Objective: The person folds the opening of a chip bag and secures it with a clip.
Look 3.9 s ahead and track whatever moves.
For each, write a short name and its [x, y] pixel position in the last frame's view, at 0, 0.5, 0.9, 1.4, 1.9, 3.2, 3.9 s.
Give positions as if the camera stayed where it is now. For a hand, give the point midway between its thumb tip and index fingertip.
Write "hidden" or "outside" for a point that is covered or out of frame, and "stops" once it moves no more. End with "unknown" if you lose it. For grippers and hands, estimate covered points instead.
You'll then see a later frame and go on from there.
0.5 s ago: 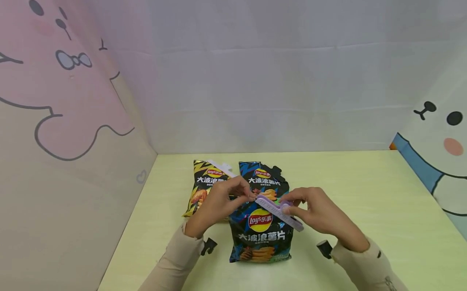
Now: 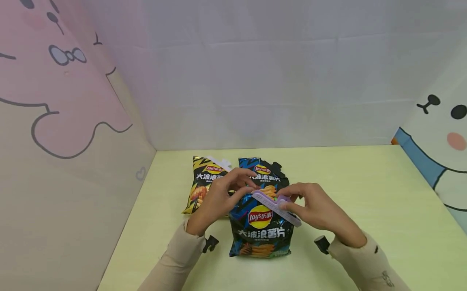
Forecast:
blue and black Lay's chip bag: [260, 227] [261, 226] [264, 225] [273, 217] [280, 208] [313, 181] [327, 183]
purple bag clip: [277, 206] [279, 208] [282, 207] [290, 195] [296, 186] [329, 155] [338, 159]
left hand: [252, 183] [240, 188] [248, 210] [257, 214] [261, 208] [287, 195] [306, 197]
right hand: [277, 202] [277, 202] [279, 199] [286, 184] [296, 173] [332, 146] [339, 150]

